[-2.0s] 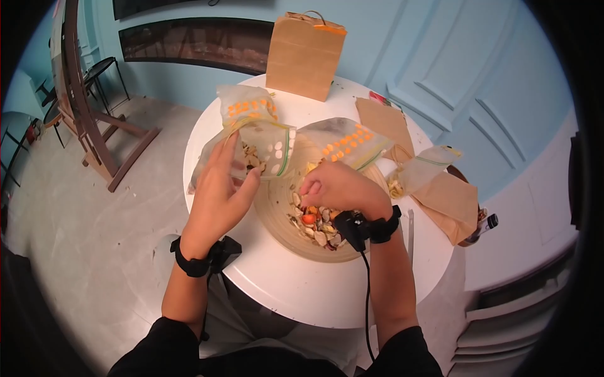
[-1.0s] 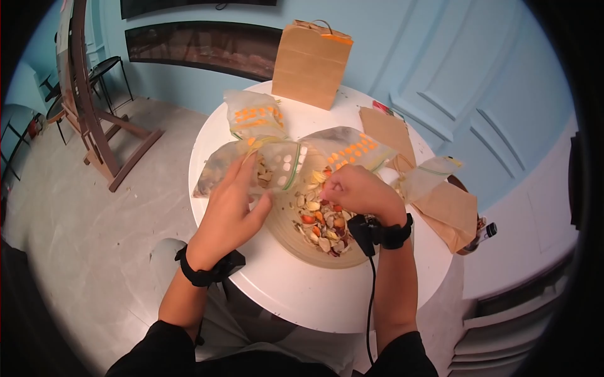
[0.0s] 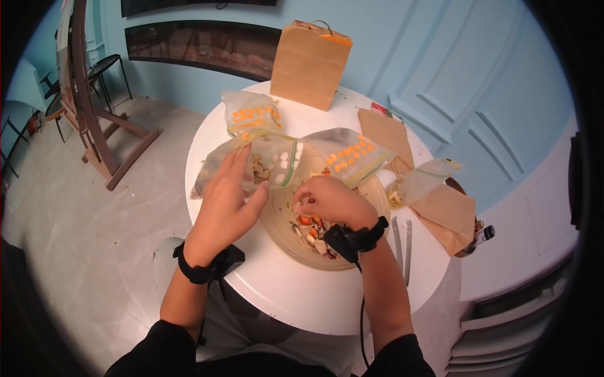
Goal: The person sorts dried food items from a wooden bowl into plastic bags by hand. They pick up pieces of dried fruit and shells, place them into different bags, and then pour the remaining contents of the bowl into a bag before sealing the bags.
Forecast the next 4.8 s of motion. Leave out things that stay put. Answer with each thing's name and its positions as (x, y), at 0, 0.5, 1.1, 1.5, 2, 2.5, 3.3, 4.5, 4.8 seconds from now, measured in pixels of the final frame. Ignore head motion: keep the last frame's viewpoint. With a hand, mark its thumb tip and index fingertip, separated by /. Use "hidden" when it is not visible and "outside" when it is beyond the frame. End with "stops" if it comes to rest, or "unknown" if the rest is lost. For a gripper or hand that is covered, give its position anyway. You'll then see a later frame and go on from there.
clear zip bag of brown dried slices: (251, 162) (255, 163) (243, 164) (231, 166) stops
left hand: (264, 186)/(251, 143) (269, 188)/(255, 148) (258, 183)/(244, 145) (257, 178)/(242, 139) (253, 179)/(243, 142) (253, 185)/(245, 144) stops
right hand: (301, 209)/(301, 203) (310, 198)/(306, 192) (295, 211)/(298, 202) (310, 183)/(309, 171) (304, 176)/(308, 173) (298, 171)/(301, 165) (321, 199)/(324, 202) (320, 228)/(327, 229) (318, 195)/(319, 197)

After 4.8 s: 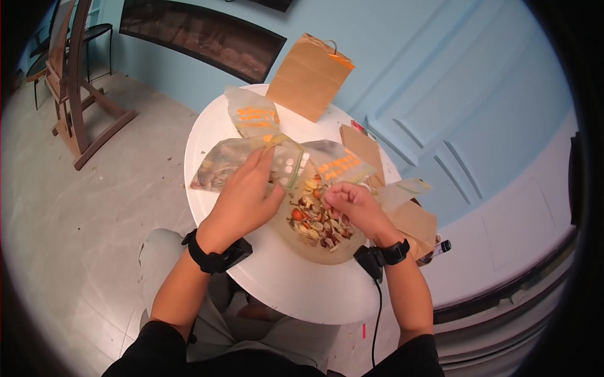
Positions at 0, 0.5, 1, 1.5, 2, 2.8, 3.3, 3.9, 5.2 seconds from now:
left hand: (278, 184)/(273, 145) (269, 182)/(263, 147) (269, 184)/(262, 145) (283, 186)/(278, 149) (280, 178)/(275, 142) (274, 186)/(270, 148) (275, 179)/(268, 141) (278, 178)/(271, 140) (266, 178)/(260, 139)
right hand: (325, 197)/(324, 198) (309, 225)/(311, 220) (311, 232)/(313, 229) (316, 178)/(312, 183) (330, 205)/(331, 197) (326, 186)/(321, 190) (339, 196)/(342, 199) (340, 206)/(342, 204) (336, 169)/(334, 170)

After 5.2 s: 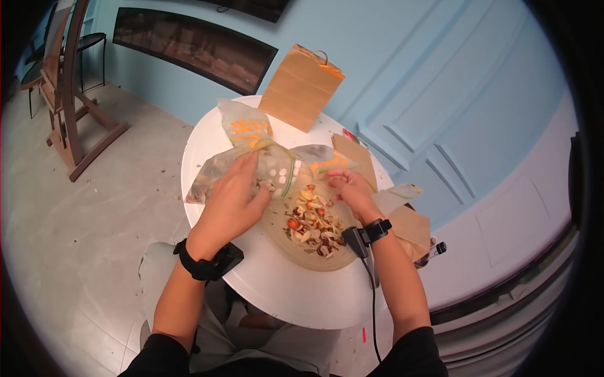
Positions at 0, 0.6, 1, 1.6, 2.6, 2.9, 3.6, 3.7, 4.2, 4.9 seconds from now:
clear zip bag of brown dried slices: (244, 172) (247, 172) (250, 173) (245, 173) (246, 175) (247, 179) (253, 167) (255, 173) (251, 181) (248, 183)
left hand: (263, 188)/(256, 150) (271, 188)/(263, 155) (275, 190)/(269, 154) (265, 193)/(260, 154) (260, 197)/(255, 156) (262, 205)/(255, 160) (250, 191)/(247, 184) (257, 199)/(253, 192) (260, 206)/(259, 200) (270, 212)/(267, 207)
right hand: (330, 177)/(328, 179) (323, 201)/(326, 198) (324, 185)/(324, 187) (328, 213)/(332, 214) (336, 208)/(336, 206) (335, 226)/(336, 223) (342, 212)/(338, 214) (343, 209)/(339, 212) (317, 204)/(317, 205) (316, 198)/(314, 197)

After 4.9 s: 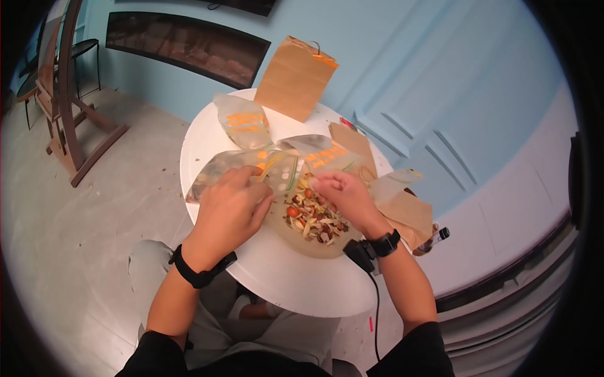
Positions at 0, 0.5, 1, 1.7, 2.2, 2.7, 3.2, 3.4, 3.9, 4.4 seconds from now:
clear zip bag of brown dried slices: (245, 172) (238, 173) (240, 173) (238, 173) (240, 173) (245, 174) (238, 173) (240, 173) (233, 175) (230, 175)
left hand: (268, 199)/(265, 195) (266, 196)/(264, 190) (262, 200)/(259, 194) (258, 200)/(255, 195) (263, 198)/(259, 193) (270, 203)/(267, 197) (261, 197)/(259, 193) (264, 202)/(260, 197) (253, 209)/(251, 203) (248, 208)/(246, 202)
right hand: (313, 185)/(312, 184) (306, 209)/(306, 201) (316, 195)/(317, 196) (306, 210)/(308, 209) (319, 209)/(318, 209) (322, 192)/(319, 197) (312, 213)/(313, 209) (314, 221)/(314, 217) (316, 216)/(314, 213) (314, 212)/(313, 208)

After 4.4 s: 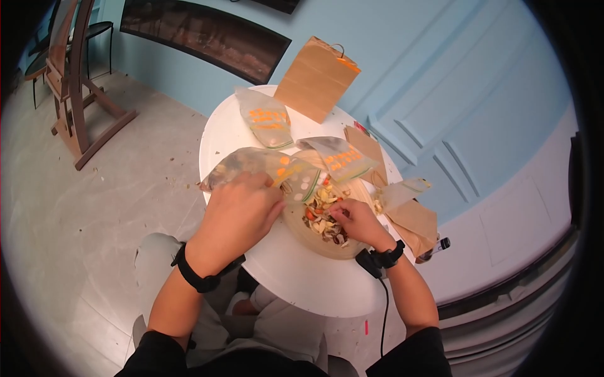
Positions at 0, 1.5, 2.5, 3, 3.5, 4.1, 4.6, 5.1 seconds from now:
clear zip bag of brown dried slices: (261, 172) (273, 174) (270, 175) (271, 174) (273, 174) (269, 171) (277, 174) (271, 173)
left hand: (279, 207)/(276, 201) (297, 206)/(293, 200) (292, 210)/(285, 206) (295, 208)/(291, 202) (301, 207)/(296, 203) (302, 201)/(296, 198) (302, 208)/(299, 202) (285, 199)/(281, 196)
right hand: (333, 213)/(332, 210) (349, 228)/(348, 227) (347, 227)/(342, 220) (344, 234)/(345, 227) (342, 214)/(341, 209) (324, 223)/(323, 217) (322, 192)/(319, 189) (349, 225)/(353, 218)

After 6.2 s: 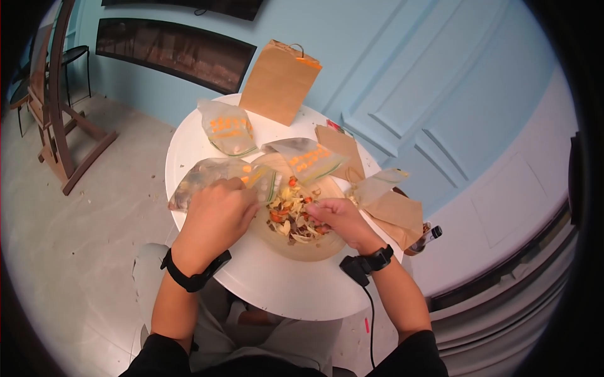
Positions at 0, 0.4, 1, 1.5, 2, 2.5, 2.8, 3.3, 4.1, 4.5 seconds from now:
clear zip bag of brown dried slices: (225, 181) (222, 180) (217, 180) (214, 181) (212, 181) (217, 182) (214, 182) (216, 182) (223, 182) (222, 182)
left hand: (253, 207)/(248, 205) (249, 204)/(244, 202) (240, 205)/(237, 202) (235, 210)/(232, 205) (235, 211)/(231, 207) (242, 211)/(239, 208) (238, 209)/(234, 206) (241, 209)/(235, 206) (257, 205)/(252, 202) (255, 207)/(251, 204)
right hand: (308, 207)/(306, 214) (307, 190)/(304, 185) (311, 209)/(314, 207) (319, 204)/(313, 199) (320, 209)/(319, 199) (297, 190)/(290, 182) (293, 189)/(290, 181) (310, 215)/(310, 213) (312, 217)/(312, 216) (310, 215)/(307, 216)

